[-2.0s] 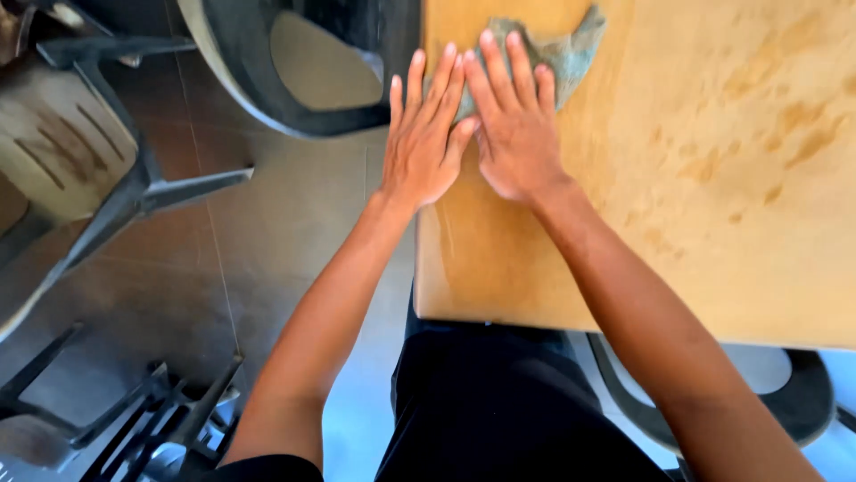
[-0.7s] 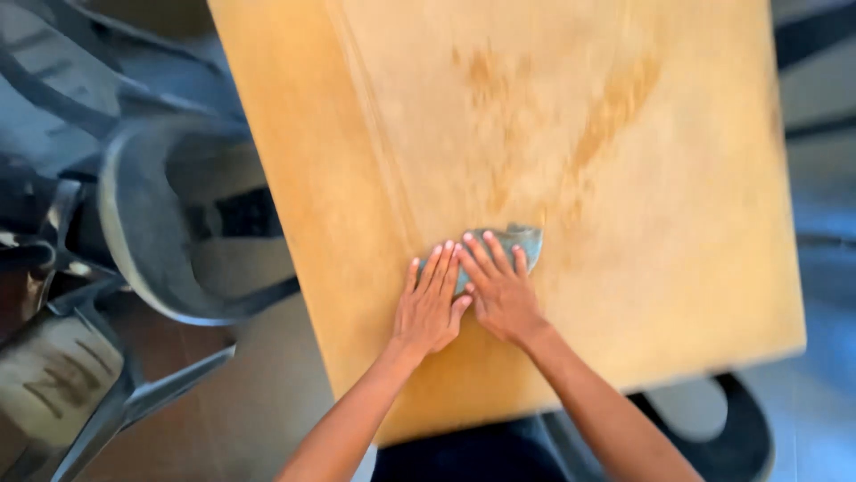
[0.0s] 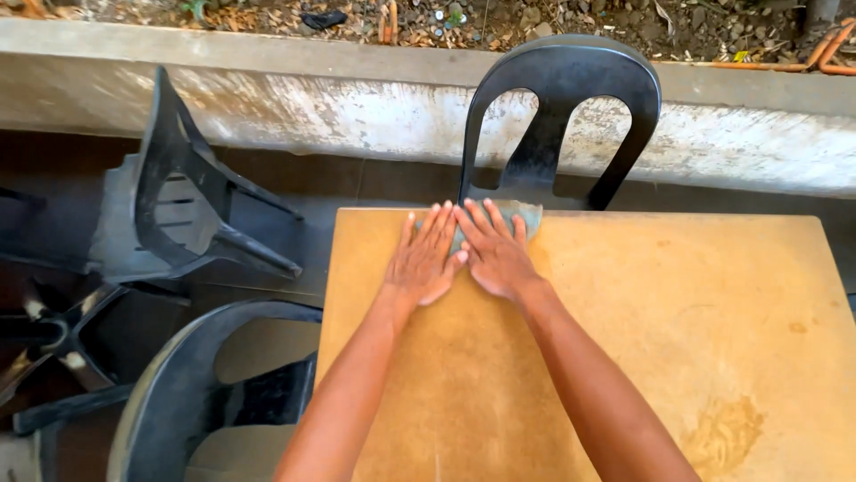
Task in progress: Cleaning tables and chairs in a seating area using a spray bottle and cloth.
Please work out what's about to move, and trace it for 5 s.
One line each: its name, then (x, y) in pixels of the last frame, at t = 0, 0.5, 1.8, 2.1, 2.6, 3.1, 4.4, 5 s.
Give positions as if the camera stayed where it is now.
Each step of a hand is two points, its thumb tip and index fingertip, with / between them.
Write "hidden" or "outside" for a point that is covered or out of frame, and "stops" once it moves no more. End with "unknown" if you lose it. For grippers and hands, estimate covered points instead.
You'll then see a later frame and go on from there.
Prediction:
grey-green cleaning cloth: (479, 228) (555, 265) outside outside outside (719, 344) (785, 278) outside
left hand: (463, 255)/(450, 213) (543, 290)/(532, 248) outside outside outside (704, 374)/(685, 324) (788, 299)/(776, 257) outside/(792, 477)
right hand: (466, 250)/(460, 213) (548, 287)/(542, 249) outside outside outside (708, 369)/(700, 323) (789, 300)/(793, 261) outside

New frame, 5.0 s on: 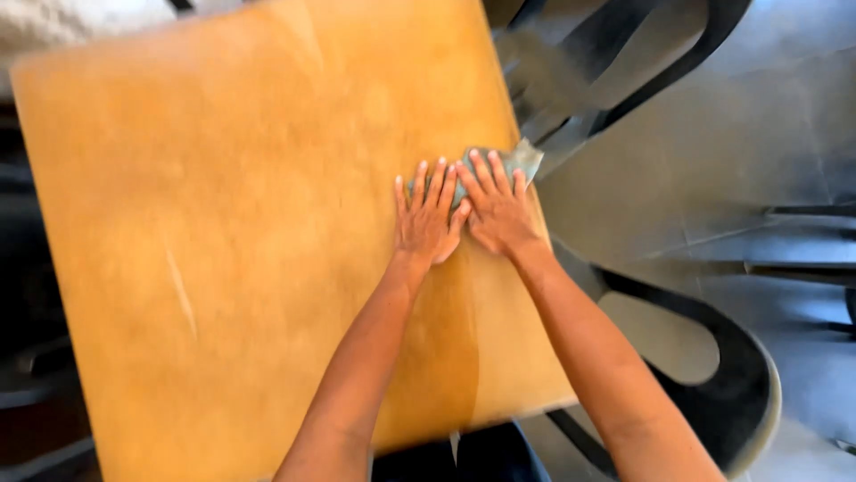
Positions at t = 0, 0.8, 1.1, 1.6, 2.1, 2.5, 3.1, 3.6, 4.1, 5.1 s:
grey-green cleaning cloth: (479, 178) (527, 415) (565, 416) (537, 382) (493, 399) outside outside outside outside outside
left hand: (466, 207)/(451, 168) (522, 458)/(499, 412) (555, 464)/(537, 414) (503, 399)/(502, 359) (461, 454)/(456, 428) outside outside outside outside outside
right hand: (469, 208)/(462, 165) (522, 455)/(510, 411) (553, 436)/(543, 395) (527, 398)/(533, 363) (503, 408)/(497, 384) outside outside outside outside outside

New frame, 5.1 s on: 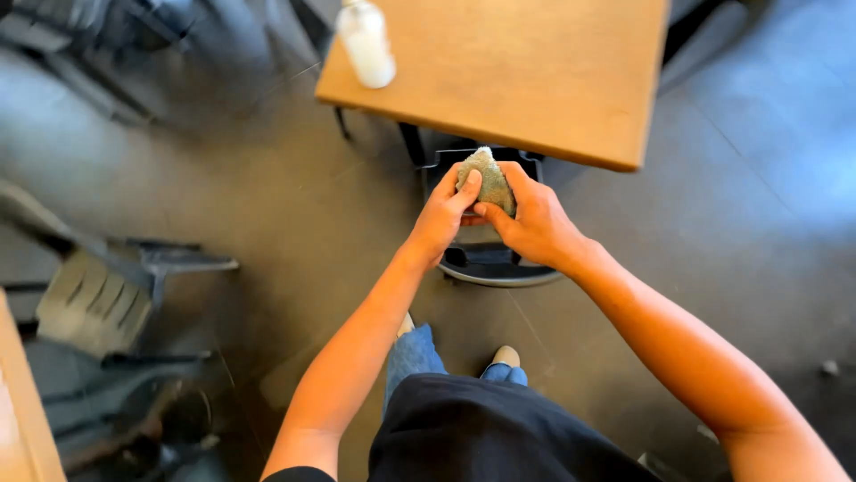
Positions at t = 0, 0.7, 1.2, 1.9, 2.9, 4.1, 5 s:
grey-green cleaning cloth: (486, 183) (278, 86) outside outside outside outside outside
left hand: (474, 171)/(488, 170) (258, 73)/(288, 73) outside outside outside outside outside
right hand: (483, 208)/(488, 167) (273, 90)/(274, 65) outside outside outside outside outside

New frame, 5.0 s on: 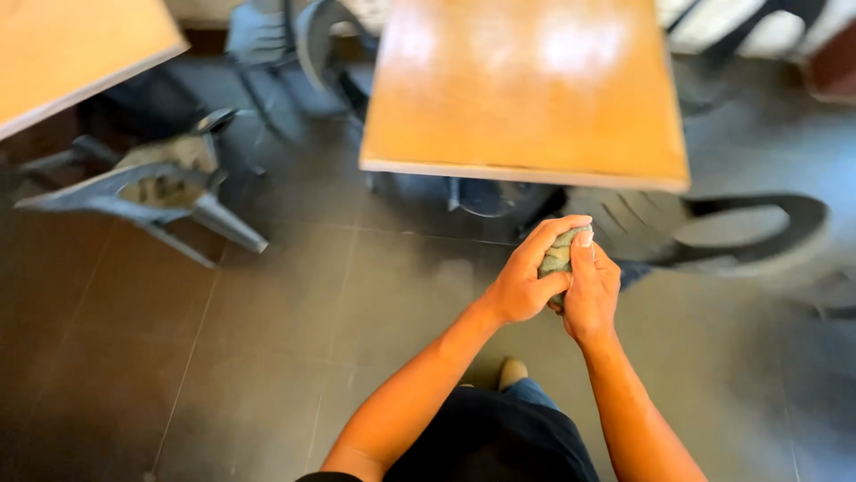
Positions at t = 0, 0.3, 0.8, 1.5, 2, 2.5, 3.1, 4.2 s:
grey-green cleaning cloth: (559, 258) (447, 157) (254, 28) outside outside outside outside (102, 1)
left hand: (561, 272)/(582, 221) (446, 152)/(444, 129) (273, 32)/(248, 26) outside outside outside outside (91, 13)/(72, 3)
right hand: (589, 235)/(558, 248) (452, 134)/(441, 145) (264, 15)/(254, 6) outside outside outside outside outside

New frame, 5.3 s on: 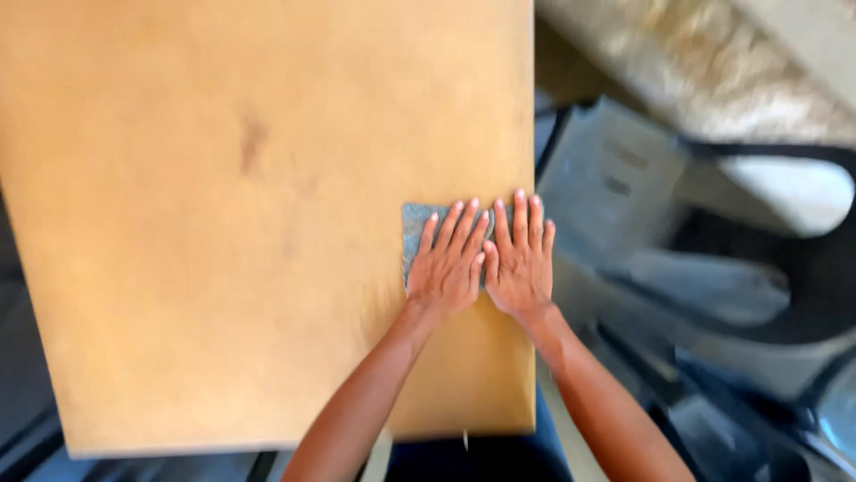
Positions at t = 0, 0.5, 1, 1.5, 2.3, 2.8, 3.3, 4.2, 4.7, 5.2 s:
grey-green cleaning cloth: (468, 248) outside outside outside (371, 121) (376, 316) (398, 409) (343, 290) (301, 102) outside
left hand: (480, 257)/(483, 214) outside outside outside (376, 134)/(371, 91) (384, 324)/(369, 286) (409, 424)/(385, 390) (351, 294)/(331, 255) (304, 99)/(287, 56) outside
right hand: (489, 247)/(502, 206) outside outside outside (382, 129)/(391, 80) (384, 316)/(384, 276) (409, 412)/(402, 372) (354, 285)/(354, 243) (310, 95)/(309, 46) outside

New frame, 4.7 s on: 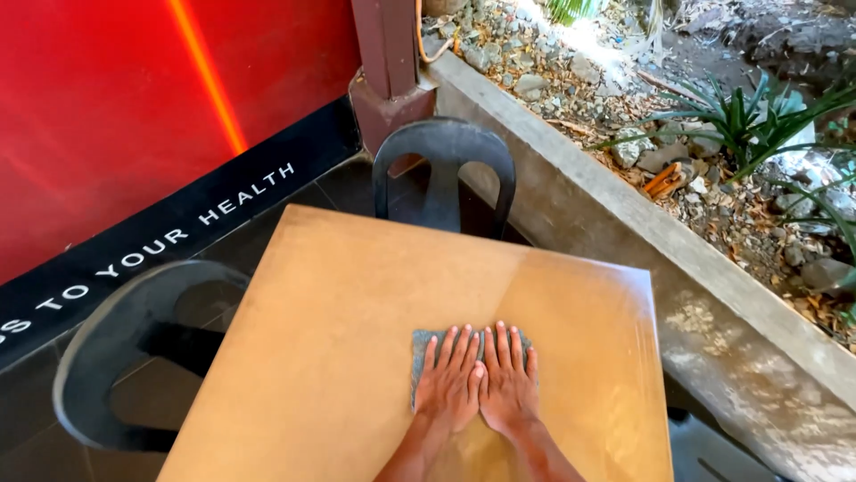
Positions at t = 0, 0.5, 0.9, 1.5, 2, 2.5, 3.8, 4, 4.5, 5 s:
grey-green cleaning cloth: (472, 368) (475, 259) (474, 248) (453, 331) outside outside outside outside outside outside
left hand: (478, 368)/(473, 333) (481, 258)/(479, 232) (479, 242)/(479, 222) (457, 335)/(454, 311) outside outside outside outside outside outside
right hand: (481, 365)/(490, 331) (483, 259)/(492, 231) (482, 244)/(489, 223) (458, 333)/(469, 304) outside/(430, 478) outside outside outside outside outside

